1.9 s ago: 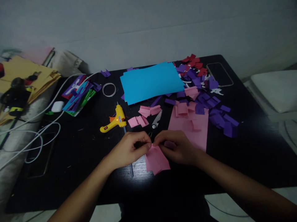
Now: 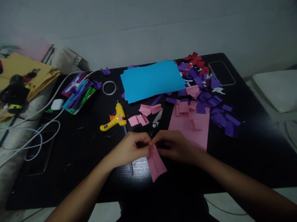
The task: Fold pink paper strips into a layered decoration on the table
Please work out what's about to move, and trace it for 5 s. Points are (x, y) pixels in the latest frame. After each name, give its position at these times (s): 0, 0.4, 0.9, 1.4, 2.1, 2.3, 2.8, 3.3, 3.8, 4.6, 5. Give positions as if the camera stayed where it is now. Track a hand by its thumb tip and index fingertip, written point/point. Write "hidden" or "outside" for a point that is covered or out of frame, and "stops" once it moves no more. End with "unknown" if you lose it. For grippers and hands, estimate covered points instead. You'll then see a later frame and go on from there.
pleated pink paper piece: (156, 162) (156, 160) (156, 161) (155, 159) (155, 155) (155, 155) (157, 149) (158, 146) (158, 151) (161, 153) (157, 160)
left hand: (161, 151)/(160, 153) (163, 150)/(160, 152) (162, 151)/(159, 153) (162, 149)/(160, 152) (158, 145)/(157, 149) (157, 144)/(158, 147) (156, 140)/(162, 141) (154, 150)/(164, 139) (161, 152)/(168, 147) (156, 153)/(163, 142) (163, 146)/(160, 147)
right hand: (164, 153)/(161, 149) (164, 151)/(160, 147) (164, 153)/(160, 148) (164, 153)/(161, 147) (166, 149)/(163, 145) (165, 149)/(163, 144) (166, 146)/(165, 141) (166, 145)/(166, 139) (166, 145)/(165, 141) (167, 146)/(165, 142) (165, 148)/(162, 141)

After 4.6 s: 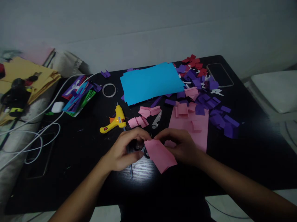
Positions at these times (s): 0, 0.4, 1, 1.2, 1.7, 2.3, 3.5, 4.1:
pleated pink paper piece: (160, 155) (157, 162) (149, 162) (148, 161) (149, 162) (146, 159) (158, 163) (154, 152)
left hand: (156, 155)/(163, 144) (163, 147)/(160, 149) (159, 146)/(161, 145) (160, 147)/(161, 146) (159, 146)/(162, 146) (160, 145)/(161, 146) (160, 149)/(160, 153) (155, 139)/(158, 140)
right hand: (166, 148)/(164, 144) (165, 150)/(162, 143) (165, 148)/(165, 142) (165, 148)/(165, 143) (164, 148)/(163, 145) (164, 147)/(163, 144) (166, 155)/(166, 152) (166, 152)/(167, 151)

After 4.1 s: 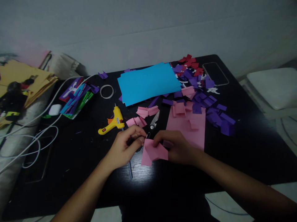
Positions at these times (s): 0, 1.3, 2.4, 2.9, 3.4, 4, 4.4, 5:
pleated pink paper piece: (153, 152) (155, 153) (152, 136) (150, 135) (148, 136) (147, 140) (145, 149) (147, 154)
left hand: (154, 140)/(157, 140) (155, 144)/(158, 144) (156, 150)/(162, 136) (153, 145)/(159, 136) (154, 142)/(158, 137) (152, 146)/(155, 139) (155, 136)/(155, 138) (159, 141)/(157, 139)
right hand: (165, 152)/(166, 151) (164, 142)/(167, 144) (170, 128)/(173, 129) (168, 130)/(172, 130) (168, 135)/(174, 131) (165, 136)/(167, 132) (163, 141)/(163, 139) (163, 141)/(162, 142)

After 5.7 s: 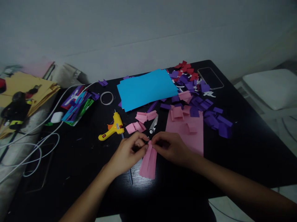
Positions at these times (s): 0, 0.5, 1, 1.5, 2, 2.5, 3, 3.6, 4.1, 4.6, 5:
pleated pink paper piece: (148, 162) (150, 163) (152, 160) (154, 161) (154, 160) (154, 160) (154, 160) (155, 160) (157, 159) (160, 166) (157, 164)
left hand: (157, 147)/(158, 144) (158, 147)/(158, 145) (159, 145)/(159, 145) (161, 147)/(159, 148) (161, 148)/(160, 148) (161, 147)/(160, 148) (161, 147)/(160, 147) (162, 148)/(160, 148) (159, 146)/(156, 149) (154, 161)/(172, 158) (157, 157)/(166, 155)
right hand: (164, 148)/(162, 148) (163, 149)/(160, 149) (166, 149)/(162, 149) (165, 149)/(162, 152) (166, 149)/(162, 152) (165, 149)/(160, 151) (165, 148)/(160, 150) (166, 148)/(162, 150) (163, 148)/(161, 147) (162, 154)/(163, 147) (162, 149)/(160, 146)

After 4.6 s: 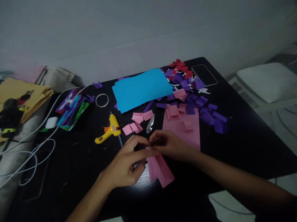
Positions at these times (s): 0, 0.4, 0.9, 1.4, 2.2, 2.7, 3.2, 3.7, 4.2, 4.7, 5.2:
pleated pink paper piece: (158, 166) (155, 165) (143, 164) (144, 161) (143, 161) (145, 154) (144, 154) (143, 154) (140, 157) (147, 158) (146, 159)
left hand: (152, 161)/(169, 157) (154, 158)/(163, 154) (156, 158)/(165, 153) (155, 157)/(162, 150) (155, 156)/(163, 150) (152, 150)/(160, 149) (153, 150)/(161, 147) (153, 151)/(159, 148) (154, 152)/(158, 150) (153, 151)/(161, 149) (153, 152)/(162, 149)
right hand: (159, 154)/(160, 147) (160, 149)/(158, 146) (159, 149)/(159, 144) (161, 152)/(159, 147) (159, 151)/(159, 146) (187, 123)/(181, 144) (182, 133)/(176, 138) (179, 141)/(177, 145) (160, 138)/(160, 136) (159, 146)/(161, 143) (162, 148)/(158, 147)

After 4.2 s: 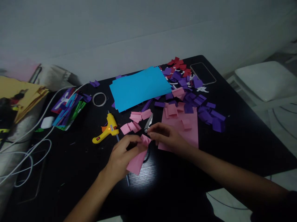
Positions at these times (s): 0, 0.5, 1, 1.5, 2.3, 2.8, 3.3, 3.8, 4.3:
pleated pink paper piece: (138, 157) (145, 158) (145, 159) (147, 161) (151, 163) (151, 162) (150, 163) (153, 163) (151, 164)
left hand: (152, 151)/(157, 150) (151, 150)/(159, 149) (151, 152)/(160, 148) (152, 143)/(153, 148) (157, 147)/(154, 147) (158, 146)/(154, 147) (157, 145)/(154, 147) (157, 147)/(155, 147) (151, 151)/(155, 145)
right hand: (158, 138)/(159, 136) (158, 146)/(159, 142) (160, 148)/(156, 146) (159, 147)/(155, 148) (160, 146)/(157, 149) (162, 146)/(158, 149) (161, 147)/(157, 148) (161, 147)/(157, 146) (158, 151)/(156, 147)

